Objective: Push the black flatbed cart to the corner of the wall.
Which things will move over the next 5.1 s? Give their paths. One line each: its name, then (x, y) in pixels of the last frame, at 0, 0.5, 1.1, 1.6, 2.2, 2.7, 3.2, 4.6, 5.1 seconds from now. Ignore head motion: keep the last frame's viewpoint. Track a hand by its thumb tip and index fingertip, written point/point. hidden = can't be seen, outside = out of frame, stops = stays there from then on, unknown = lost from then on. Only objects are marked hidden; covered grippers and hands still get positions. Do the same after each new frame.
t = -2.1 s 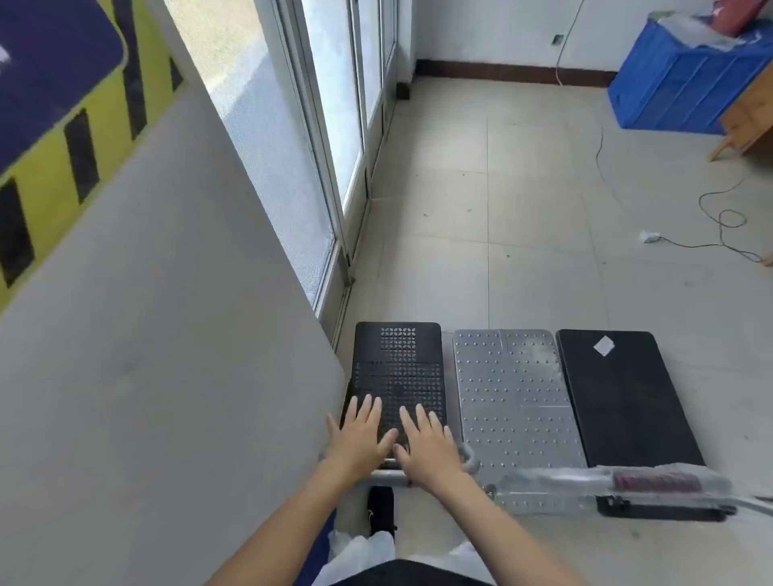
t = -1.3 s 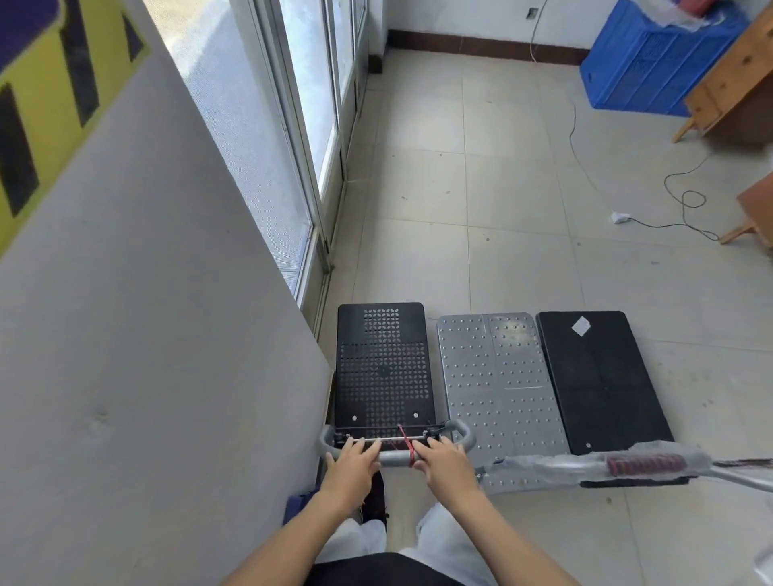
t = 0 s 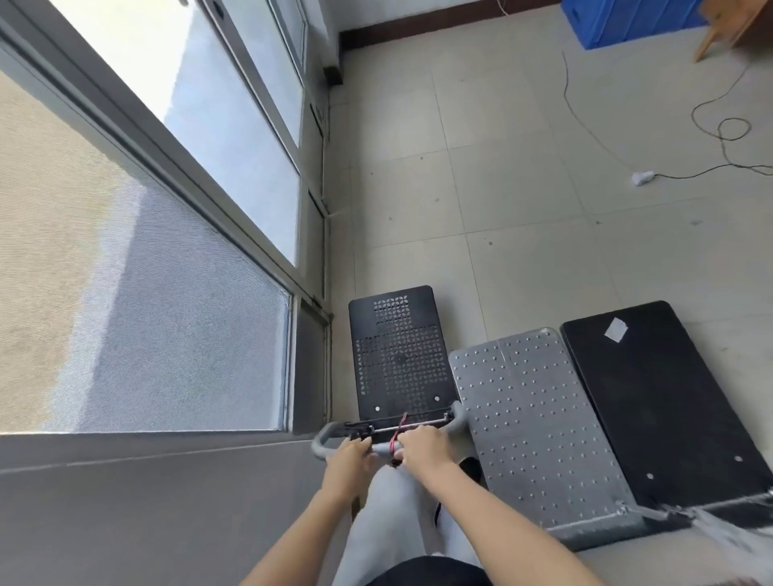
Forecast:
black perforated flatbed cart: (401, 358) (371, 299) (361, 236) (377, 179) (360, 127) (357, 85) (367, 43) outside outside
left hand: (371, 458)/(367, 452) (362, 380)/(361, 369) (356, 298)/(358, 289) (362, 238)/(366, 237) (357, 172)/(361, 169) (349, 123)/(354, 126) (360, 77)/(362, 81) outside outside
right hand: (407, 449)/(410, 446) (387, 371)/(393, 370) (382, 300)/(386, 295) (390, 255)/(393, 241) (385, 176)/(386, 170) (372, 123)/(375, 124) (379, 73)/(381, 75) outside outside

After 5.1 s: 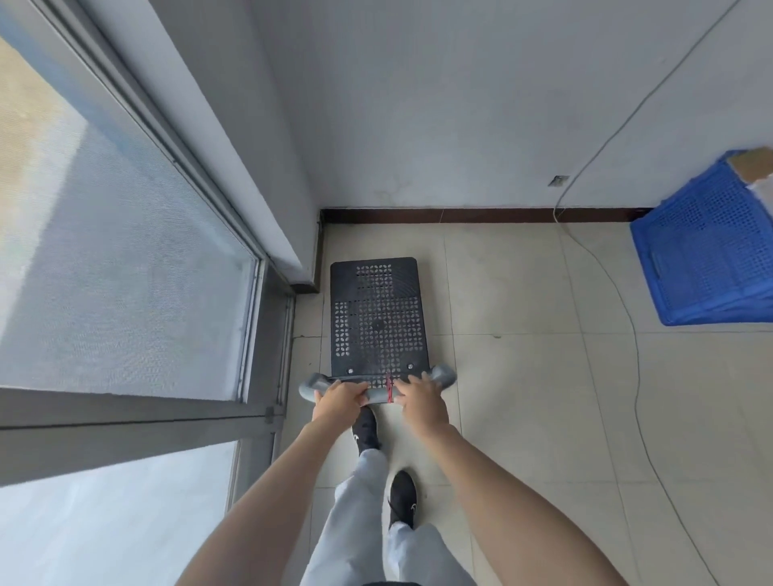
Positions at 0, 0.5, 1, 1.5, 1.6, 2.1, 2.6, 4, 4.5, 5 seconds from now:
black perforated flatbed cart: (378, 323) (346, 237) (349, 204) (347, 193) (343, 191) (327, 188) (323, 191) (347, 332) hidden hidden
left hand: (362, 392)/(367, 383) (338, 315)/(346, 317) (323, 274)/(333, 275) (317, 273)/(325, 278) (317, 271)/(321, 274) (313, 265)/(321, 269) (313, 268)/(318, 266) outside unknown
right hand: (408, 396)/(399, 382) (380, 315)/(375, 305) (363, 273)/(360, 270) (362, 265)/(358, 266) (360, 264)/(357, 267) (356, 258)/(351, 257) (349, 264)/(347, 263) outside unknown

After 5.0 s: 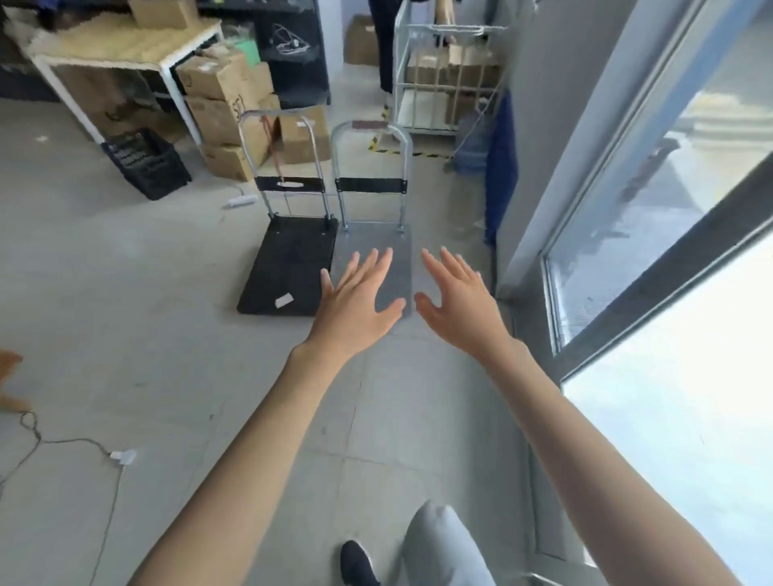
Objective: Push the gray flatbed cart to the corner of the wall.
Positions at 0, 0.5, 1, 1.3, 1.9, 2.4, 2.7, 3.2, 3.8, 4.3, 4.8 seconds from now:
left hand: (402, 295)/(388, 243) (497, 191)/(489, 155) (489, 125)/(481, 101) (494, 89)/(489, 69) (503, 57)/(500, 43) (472, 41)/(467, 29) (457, 19)/(450, 9) (414, 11)/(404, 3) (342, 35)/(324, 32) (352, 68)/(343, 77) (380, 96)/(380, 107)
right hand: (419, 292)/(427, 248) (507, 186)/(518, 157) (502, 127)/(508, 107) (502, 98)/(508, 81) (510, 55)/(515, 43) (482, 37)/(483, 28) (462, 13)/(462, 5) (419, 6)/outside (343, 24)/(328, 21) (349, 60)/(338, 63) (365, 86)/(362, 95)

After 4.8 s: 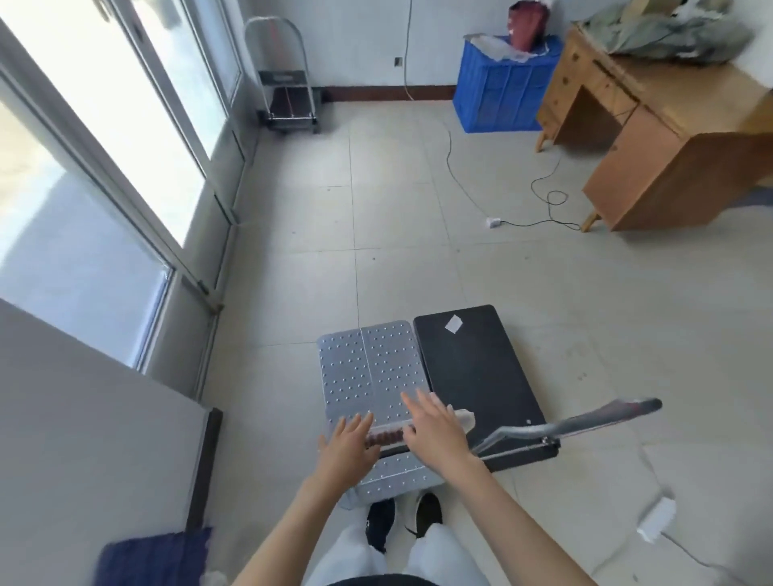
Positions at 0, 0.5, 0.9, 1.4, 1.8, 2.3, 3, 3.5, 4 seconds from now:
left hand: (377, 442)/(369, 408) (388, 442)/(381, 426) (382, 434)/(379, 421) (365, 401)/(369, 388) (349, 353)/(358, 340) (340, 295)/(347, 287) (331, 222)/(338, 220) (324, 178)/(331, 177) (324, 141)/(330, 142)
right hand: (410, 423)/(404, 389) (420, 433)/(413, 413) (420, 429)/(408, 410) (402, 393)/(396, 381) (384, 347)/(382, 336) (372, 285)/(373, 283) (357, 219)/(356, 216) (347, 177)/(349, 176) (344, 140)/(345, 141)

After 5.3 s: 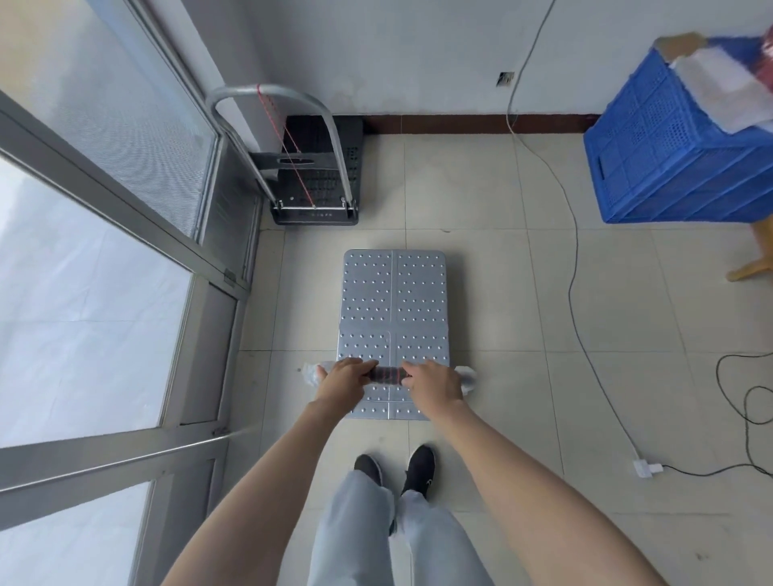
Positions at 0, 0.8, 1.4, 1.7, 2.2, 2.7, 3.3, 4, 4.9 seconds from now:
gray studded flatbed cart: (394, 329) (394, 329) (394, 329) (394, 329) (394, 329) (394, 329) (417, 39) (400, 175) (400, 175)
left hand: (360, 379)/(375, 360) (370, 242)/(382, 232) (398, 166)/(404, 159) (404, 133)/(410, 127) (403, 92)/(409, 90) (396, 74)/(404, 74) (396, 64)/(407, 72) (518, 71)/(530, 63) (601, 480)/(626, 510)
right hand: (407, 376)/(405, 367) (417, 249)/(410, 235) (438, 171)/(432, 161) (441, 135)/(435, 127) (437, 94)/(434, 91) (437, 75)/(429, 66) (430, 71)/(427, 67) (521, 91)/(539, 88) (531, 550)/(552, 581)

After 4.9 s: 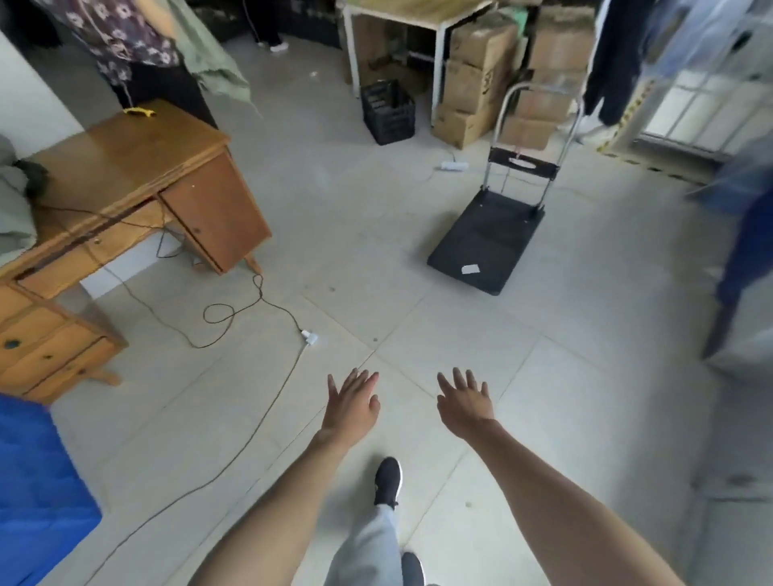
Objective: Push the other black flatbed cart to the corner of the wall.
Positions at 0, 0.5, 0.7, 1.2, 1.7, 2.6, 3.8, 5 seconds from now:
black flatbed cart with white sticker: (487, 239) (487, 239) (487, 239) (487, 239) (487, 239) (487, 239) (487, 239) (536, 98)
left hand: (371, 395)/(373, 371) (533, 275)/(540, 258) (618, 242)/(628, 227) (745, 174)/(752, 158) (740, 111)/(743, 100) (711, 54)/(704, 50) (543, 47)/(528, 51) (555, 87)/(548, 96)
right hand: (443, 396)/(442, 373) (579, 291)/(590, 278) (654, 269)/(670, 260) outside (768, 123)/outside (734, 50)/(733, 49) (537, 52)/(523, 57) (540, 80)/(532, 92)

